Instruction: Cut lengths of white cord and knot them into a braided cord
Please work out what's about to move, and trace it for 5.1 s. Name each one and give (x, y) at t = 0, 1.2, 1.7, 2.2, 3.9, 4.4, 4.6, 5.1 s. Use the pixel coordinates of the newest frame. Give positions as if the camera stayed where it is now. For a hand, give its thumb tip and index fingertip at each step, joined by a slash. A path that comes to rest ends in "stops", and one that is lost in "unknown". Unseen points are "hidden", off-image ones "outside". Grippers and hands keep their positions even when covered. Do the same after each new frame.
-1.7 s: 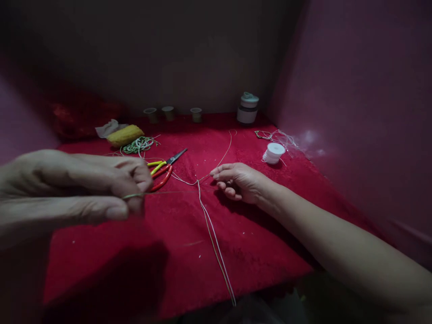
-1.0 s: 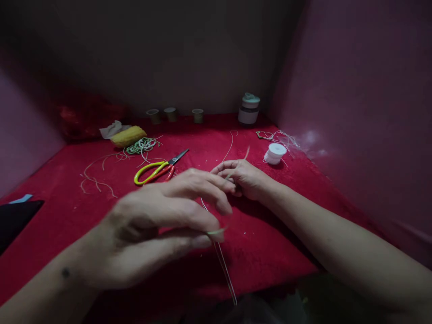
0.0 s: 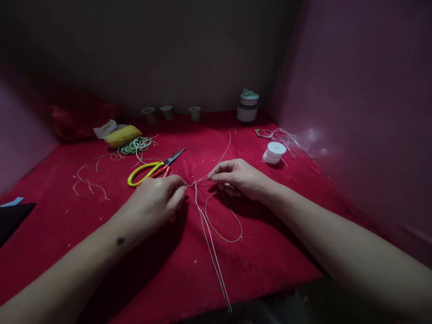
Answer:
left hand: (189, 191)/(189, 199) (204, 194)/(202, 196) (181, 196)/(174, 204) (145, 160)/(142, 163) unknown
right hand: (211, 179)/(211, 180) (211, 193)/(210, 195) (210, 187)/(209, 189) (215, 186)/(214, 191) (213, 183)/(215, 184) (231, 155)/(231, 155) (259, 129)/(260, 130) (278, 116)/(275, 120)

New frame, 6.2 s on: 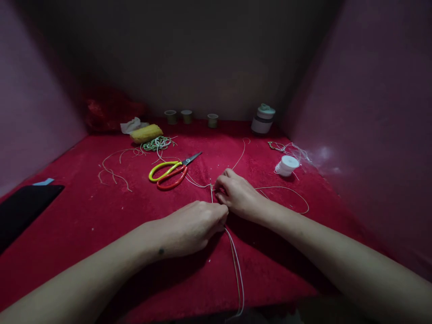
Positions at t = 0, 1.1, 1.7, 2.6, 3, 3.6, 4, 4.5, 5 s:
left hand: (221, 225)/(216, 233) (221, 225)/(214, 230) (211, 189)/(210, 199) (218, 196)/(216, 198) (219, 197)/(217, 198) (221, 194)/(219, 202) (238, 203)/(243, 200) (184, 181)/(171, 198) (199, 200)/(186, 211)
right hand: (219, 193)/(217, 194) (218, 183)/(216, 186) (218, 183)/(213, 185) (220, 182)/(218, 185) (216, 184)/(217, 184) (227, 185)/(229, 191) (226, 182)/(223, 185) (229, 177)/(229, 177) (230, 179)/(229, 175)

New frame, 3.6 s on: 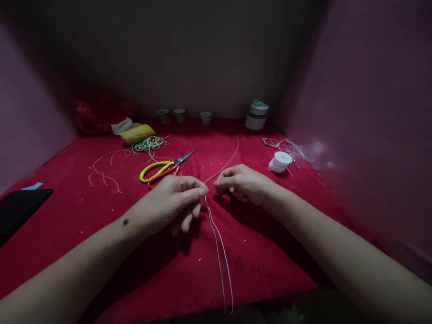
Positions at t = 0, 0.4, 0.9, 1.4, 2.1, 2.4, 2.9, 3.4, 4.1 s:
left hand: (210, 193)/(208, 201) (226, 202)/(231, 199) (170, 181)/(157, 198) (187, 200)/(175, 211) (199, 193)/(191, 197) (194, 192)/(197, 192) (201, 192)/(198, 197) (205, 190)/(203, 196) (218, 208)/(218, 224)
right hand: (217, 184)/(219, 190) (215, 181)/(212, 183) (219, 175)/(219, 175) (221, 177)/(220, 173) (212, 190)/(206, 190) (208, 193)/(203, 189) (206, 194)/(203, 191) (208, 189)/(206, 191) (222, 174)/(222, 174)

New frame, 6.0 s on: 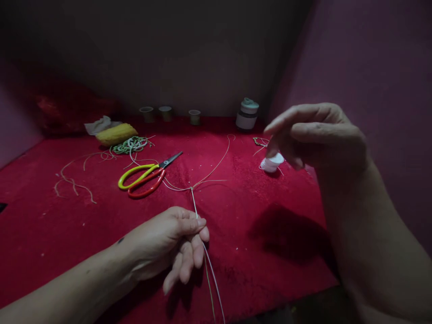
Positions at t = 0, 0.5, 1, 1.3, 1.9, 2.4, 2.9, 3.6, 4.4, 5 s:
white cord spool: (271, 163) (257, 131) (208, 116) (211, 117) stops
left hand: (205, 223)/(210, 242) (206, 222)/(209, 241) (202, 227)/(205, 245) (202, 228)/(207, 239) (195, 198)/(193, 211) (197, 200)/(201, 205) (196, 197)/(192, 210) (195, 196)/(189, 208) (192, 196)/(191, 201) (192, 197)/(190, 213)
right hand: (284, 120)/(269, 120) (252, 136)/(249, 124) (208, 117)/(207, 113) (209, 115)/(206, 108) (201, 192)/(197, 187) (196, 192)/(196, 191) (201, 185)/(198, 189) (204, 185)/(197, 187) (202, 192)/(193, 194) (202, 195)/(192, 199)

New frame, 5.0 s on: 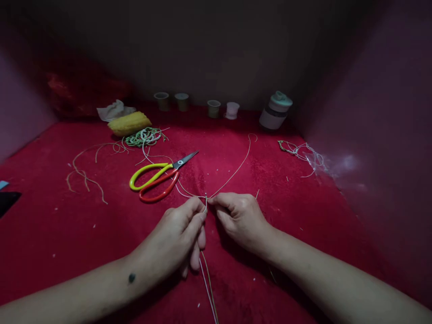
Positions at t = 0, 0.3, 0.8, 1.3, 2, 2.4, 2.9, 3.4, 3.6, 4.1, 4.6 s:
left hand: (210, 212)/(206, 229) (210, 212)/(205, 230) (206, 214)/(205, 200) (207, 217)/(204, 200) (208, 216)/(209, 218) (211, 218)/(204, 234) (213, 219)/(205, 236) (214, 218)/(209, 225) (213, 218)/(208, 214) (217, 225)/(210, 242) (218, 226)/(209, 241)
right hand: (219, 207)/(208, 211) (220, 208)/(208, 210) (221, 209)/(210, 213) (221, 210)/(209, 214) (222, 210)/(210, 212) (222, 206)/(211, 206) (223, 200)/(217, 202) (222, 200)/(219, 204) (222, 200)/(221, 209) (222, 205)/(225, 210) (223, 205)/(224, 211)

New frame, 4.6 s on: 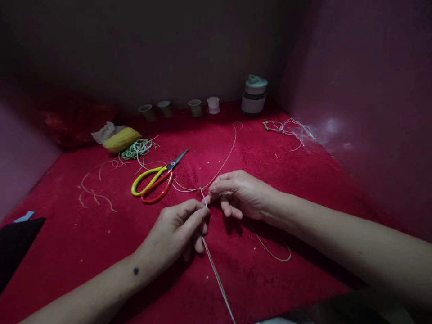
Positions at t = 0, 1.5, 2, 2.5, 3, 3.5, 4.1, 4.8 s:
right hand: (212, 191)/(213, 195) (215, 194)/(216, 196) (217, 190)/(206, 181) (217, 194)/(208, 198) (211, 196)/(204, 196) (220, 178)/(217, 183) (239, 148)/(242, 148) (276, 128)/(277, 125)

